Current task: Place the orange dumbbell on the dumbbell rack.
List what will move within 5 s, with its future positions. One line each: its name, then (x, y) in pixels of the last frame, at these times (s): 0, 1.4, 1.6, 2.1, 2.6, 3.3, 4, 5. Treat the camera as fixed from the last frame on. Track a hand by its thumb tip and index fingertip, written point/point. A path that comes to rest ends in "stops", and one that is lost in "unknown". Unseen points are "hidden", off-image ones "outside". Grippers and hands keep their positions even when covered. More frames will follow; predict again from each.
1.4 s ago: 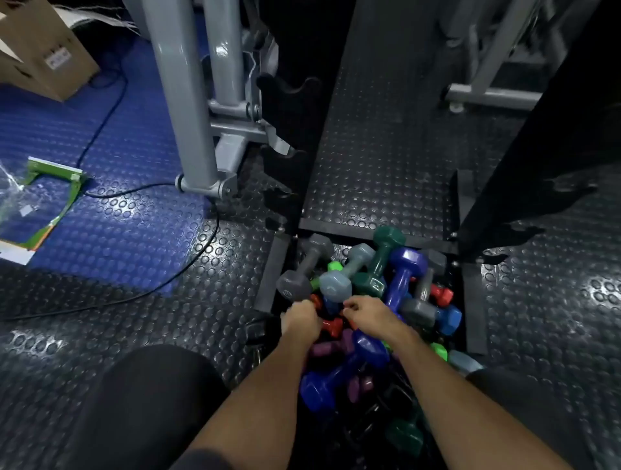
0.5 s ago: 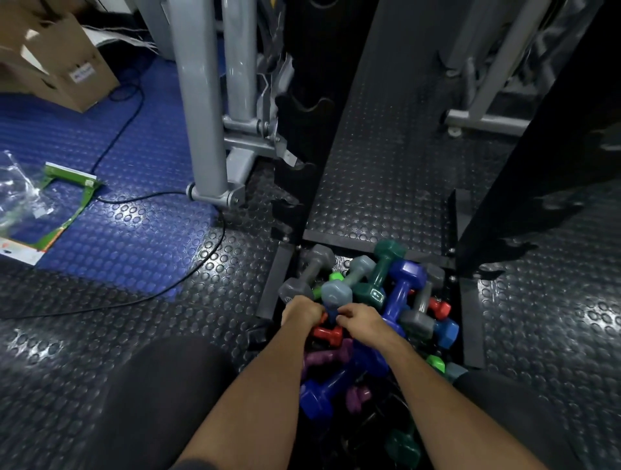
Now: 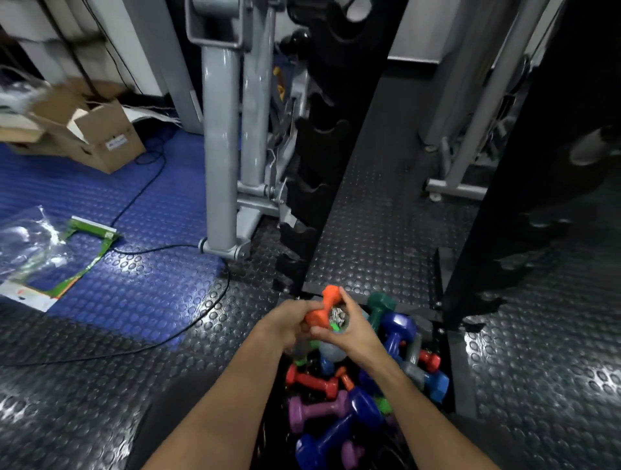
small orange dumbbell: (325, 306) hidden outside hidden hidden hidden hidden hidden

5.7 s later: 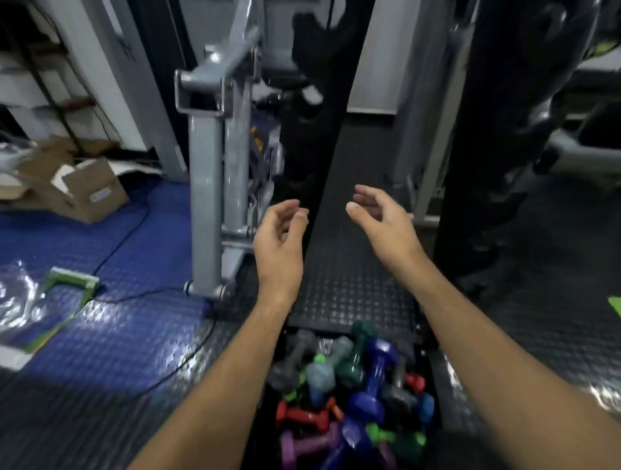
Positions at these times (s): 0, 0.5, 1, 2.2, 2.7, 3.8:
small orange dumbbell: (335, 409) (335, 409) hidden hidden hidden (346, 392)
left hand: (301, 214)/(302, 206) (300, 372)/(302, 377) (297, 413)/(303, 411) (306, 428)/(313, 423) (309, 428)/(319, 427) (303, 409)/(311, 414)
right hand: (347, 205)/(354, 188) (328, 384)/(331, 393) (325, 416)/(328, 415) (326, 424)/(336, 413) (328, 414)/(332, 411) (343, 400)/(350, 386)

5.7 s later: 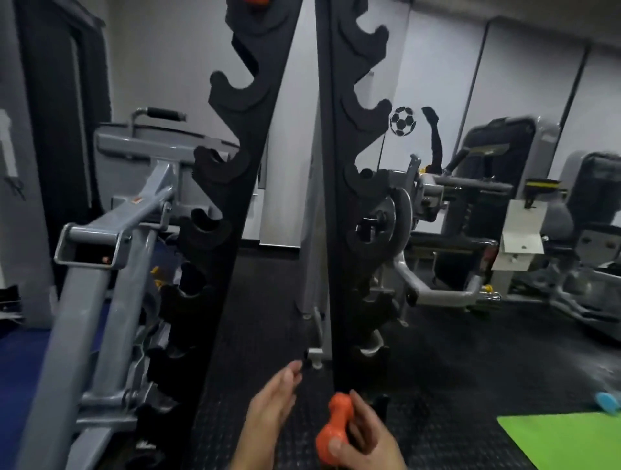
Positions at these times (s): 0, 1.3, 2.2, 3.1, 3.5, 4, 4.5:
small orange dumbbell: (336, 428) (419, 67) (371, 13) (368, 12) (369, 17) stops
left hand: (293, 367)/(304, 355) (336, 65)/(319, 76) (349, 18)/(336, 47) (339, 38)/(330, 54) (339, 34)/(331, 51) (341, 29)/(332, 49) (341, 29)/(330, 50)
right hand: outside/(334, 400) (426, 50)/(433, 48) outside/(350, 26) outside/(351, 17) outside/(351, 24) outside/(356, 23) outside/(361, 18)

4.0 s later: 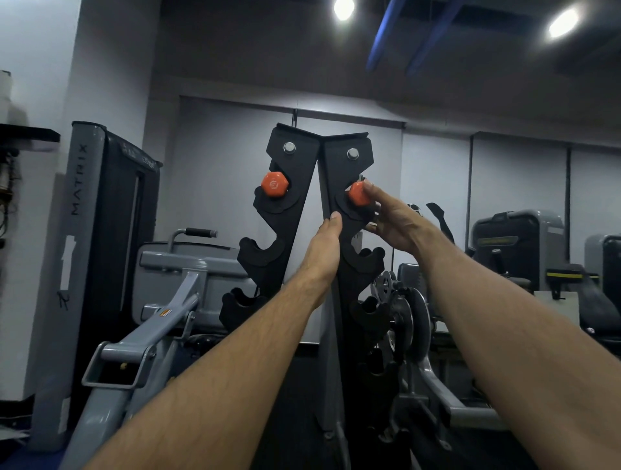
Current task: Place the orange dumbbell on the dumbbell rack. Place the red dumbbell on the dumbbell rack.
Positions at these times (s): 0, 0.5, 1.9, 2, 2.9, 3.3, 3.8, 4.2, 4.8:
left hand: (337, 213)/(332, 216) (337, 212)/(331, 216) (343, 208)/(334, 213) (343, 207)/(334, 213) (297, 359)/(283, 326) outside outside outside outside
right hand: (359, 186)/(350, 193) (361, 185)/(353, 190) (358, 187)/(352, 194) (362, 183)/(353, 191) (321, 376)/(347, 321) outside outside outside outside

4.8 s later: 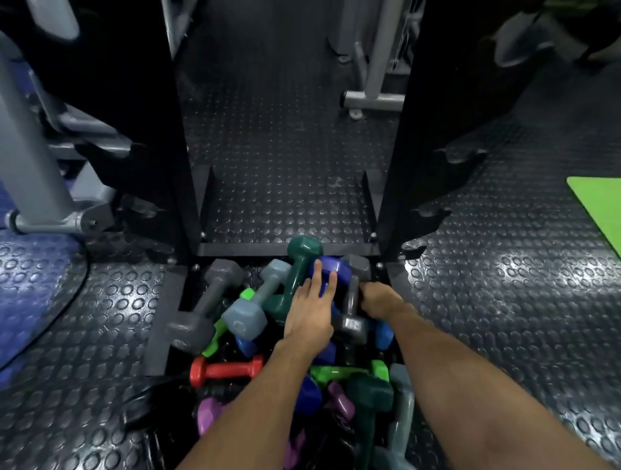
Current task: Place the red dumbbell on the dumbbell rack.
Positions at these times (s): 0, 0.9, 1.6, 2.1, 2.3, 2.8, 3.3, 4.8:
red dumbbell: (378, 305) (390, 302) (379, 266) (440, 120) outside hidden hidden hidden
left hand: (319, 318)/(330, 269) (322, 297)/(317, 281) (330, 230)/(340, 259) (302, 39)/(332, 89) outside unknown
right hand: (364, 301)/(361, 299) (377, 297)/(391, 294) (376, 262)/(381, 260) (459, 163)/(443, 134) (504, 64)/outside unknown

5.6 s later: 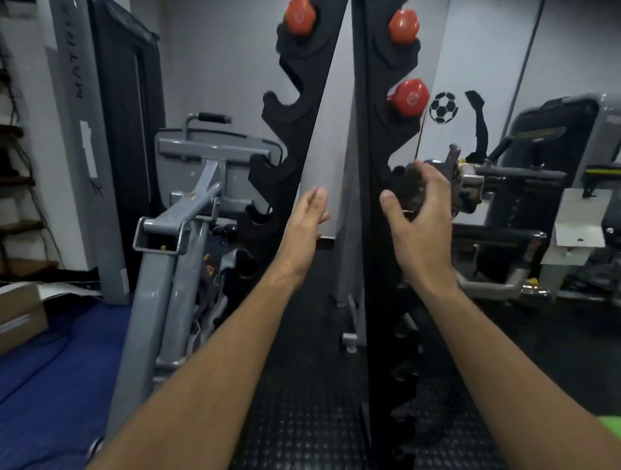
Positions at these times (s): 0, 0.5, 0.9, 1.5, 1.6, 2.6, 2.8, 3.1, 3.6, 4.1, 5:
red dumbbell: outside outside outside outside outside outside outside outside outside (194, 421) (149, 261)
left hand: (325, 187)/(324, 186) (262, 378)/(267, 373) outside outside outside outside outside outside outside (231, 424)/(221, 406) (164, 273)/(155, 262)
right hand: (387, 192)/(415, 165) (300, 413)/(310, 390) outside outside outside outside outside outside (274, 440)/(280, 439) (254, 346)/(263, 338) (260, 205)/(294, 188)

